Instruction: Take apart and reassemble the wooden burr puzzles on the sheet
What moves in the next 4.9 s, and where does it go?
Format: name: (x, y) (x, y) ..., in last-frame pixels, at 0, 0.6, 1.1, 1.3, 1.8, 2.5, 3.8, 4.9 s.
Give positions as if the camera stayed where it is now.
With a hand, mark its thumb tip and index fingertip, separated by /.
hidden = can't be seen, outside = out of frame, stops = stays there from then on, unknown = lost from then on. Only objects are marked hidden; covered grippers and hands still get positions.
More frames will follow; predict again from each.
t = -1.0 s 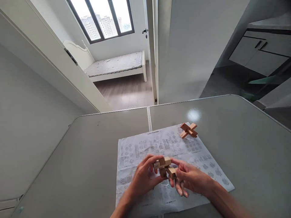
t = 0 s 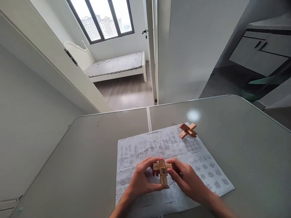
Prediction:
light wooden burr puzzle: (163, 170) (163, 172) (183, 141) (186, 142) stops
left hand: (169, 189)/(164, 162) (169, 186)/(164, 161) (160, 167)/(159, 155) (159, 165)/(159, 156) (159, 165)/(160, 161) (160, 165)/(161, 163) stops
right hand: (167, 170)/(166, 171) (169, 165)/(178, 182) (184, 144)/(181, 151) (187, 143)/(181, 150) (170, 161)/(171, 166) stops

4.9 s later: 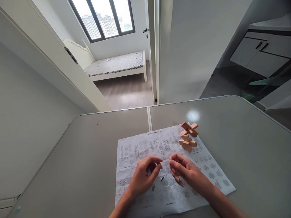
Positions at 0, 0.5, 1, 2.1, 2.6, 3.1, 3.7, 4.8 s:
right hand: (170, 160)/(171, 166) (171, 161)/(171, 166) (170, 160)/(171, 166) (170, 160)/(171, 166) (170, 160)/(171, 166) (170, 161)/(171, 166) (198, 150)/(198, 155) (200, 143)/(194, 132)

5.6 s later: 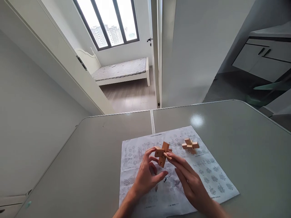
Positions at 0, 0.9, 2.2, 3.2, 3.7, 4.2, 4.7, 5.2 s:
brown wooden slat with side notch: (163, 154) (165, 161) (164, 163) (165, 168) (168, 172) (169, 173) (175, 175) (173, 167)
brown wooden slat with slot: (164, 154) (164, 164) (164, 165) (166, 168) (169, 172) (170, 171) (177, 178) (174, 170)
brown wooden slat with cutout: (166, 155) (170, 160) (167, 163) (170, 171) (172, 173) (174, 175) (173, 180) (169, 166)
left hand: (165, 173)/(157, 151) (170, 183)/(160, 151) (170, 182)/(163, 152) (173, 185)/(162, 155) (175, 187)/(166, 160) (176, 190)/(165, 161) (170, 178)/(169, 165) (167, 173)/(165, 165)
right hand: (179, 170)/(168, 158) (176, 163)/(173, 162) (173, 165)/(168, 165) (174, 174)/(169, 164) (172, 181)/(166, 166) (173, 181)/(167, 167) (187, 178)/(168, 166) (181, 163)/(171, 160)

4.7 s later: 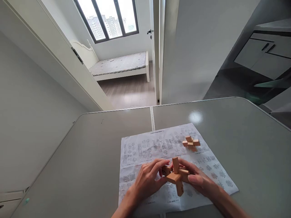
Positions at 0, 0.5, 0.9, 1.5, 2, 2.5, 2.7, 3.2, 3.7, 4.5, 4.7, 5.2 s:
brown wooden slat with side notch: (175, 173) (173, 165) (177, 173) (169, 164) (165, 158) (171, 165) (172, 168) (175, 172) (177, 177) (177, 187) (177, 187) (177, 184)
brown wooden slat with slot: (178, 177) (175, 168) (178, 176) (168, 166) (164, 160) (171, 168) (172, 171) (175, 176) (176, 181) (173, 188) (174, 188) (174, 184)
brown wooden slat with cutout: (174, 178) (169, 164) (171, 152) (169, 150) hidden hidden hidden hidden hidden (168, 161) stops
left hand: (170, 176)/(169, 163) (167, 171)/(165, 163) (173, 180)/(168, 171) (165, 173)/(161, 163) (161, 164)/(159, 159) (168, 174)/(164, 164) (169, 175)/(165, 164) (171, 177)/(168, 167) (165, 170)/(167, 174) (167, 171)/(167, 177) (167, 171)/(167, 177) (166, 168)/(165, 176)
right hand: (189, 177)/(168, 164) (182, 161)/(171, 158) (183, 153)/(172, 151) (178, 158)/(171, 150) (171, 165)/(168, 167) (183, 158)/(167, 155) (183, 161)/(167, 160) (187, 166)/(166, 163) (186, 179)/(165, 166) (177, 173)/(174, 177) (178, 173)/(174, 178) (181, 170)/(177, 175)

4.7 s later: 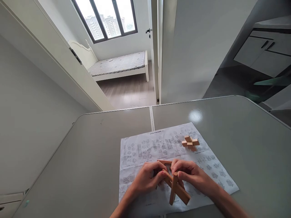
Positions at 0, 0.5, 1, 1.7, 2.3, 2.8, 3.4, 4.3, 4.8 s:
brown wooden slat with side notch: (177, 188) (177, 185) (174, 178) (168, 167) (169, 165) (167, 165) (162, 156) (167, 178) (163, 173)
brown wooden slat with slot: (174, 189) (174, 185) (170, 179) (181, 174) (184, 170) (181, 171) (185, 154) (175, 153) (171, 158)
left hand: (167, 172)/(167, 178) (166, 169)/(165, 177) (162, 164)/(163, 173) (160, 162)/(161, 166) (160, 162)/(161, 167) (156, 159)/(158, 164) (151, 154)/(154, 160) (160, 162)/(159, 169) (157, 158)/(158, 163)
right hand: (178, 174)/(174, 179) (181, 171)/(177, 176) (189, 191)/(168, 173) (182, 168)/(174, 167) (183, 160)/(175, 164) (180, 165)/(172, 164) (187, 153)/(180, 158) (177, 156)/(174, 150) (174, 160)/(171, 157)

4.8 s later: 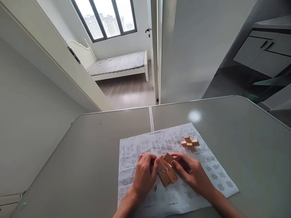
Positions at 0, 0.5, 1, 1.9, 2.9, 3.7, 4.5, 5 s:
light wooden burr puzzle: (190, 144) (190, 144) (190, 144) (190, 144) (190, 144) (191, 143) (178, 147) (166, 169)
brown wooden slat with side notch: (163, 175) (163, 176) (163, 176) (165, 184) (125, 151) stops
brown wooden slat with slot: (170, 160) (173, 156) (172, 158) hidden (138, 144) (134, 143) stops
brown wooden slat with cutout: (169, 171) (169, 171) (169, 171) (172, 181) (124, 158) stops
left hand: (157, 159)/(157, 165) (159, 160)/(156, 162) (159, 164)/(157, 161) (172, 194)/(178, 175) (138, 149)/(136, 144) (145, 154)/(148, 152) (150, 158)/(154, 158) (166, 180)/(166, 157)
right hand: (174, 162)/(170, 158) (175, 159)/(172, 152) (174, 161)/(168, 153) (176, 161)/(171, 157) (177, 161)/(172, 156) (185, 151)/(187, 140) (178, 158)/(176, 156) (179, 181)/(178, 185)

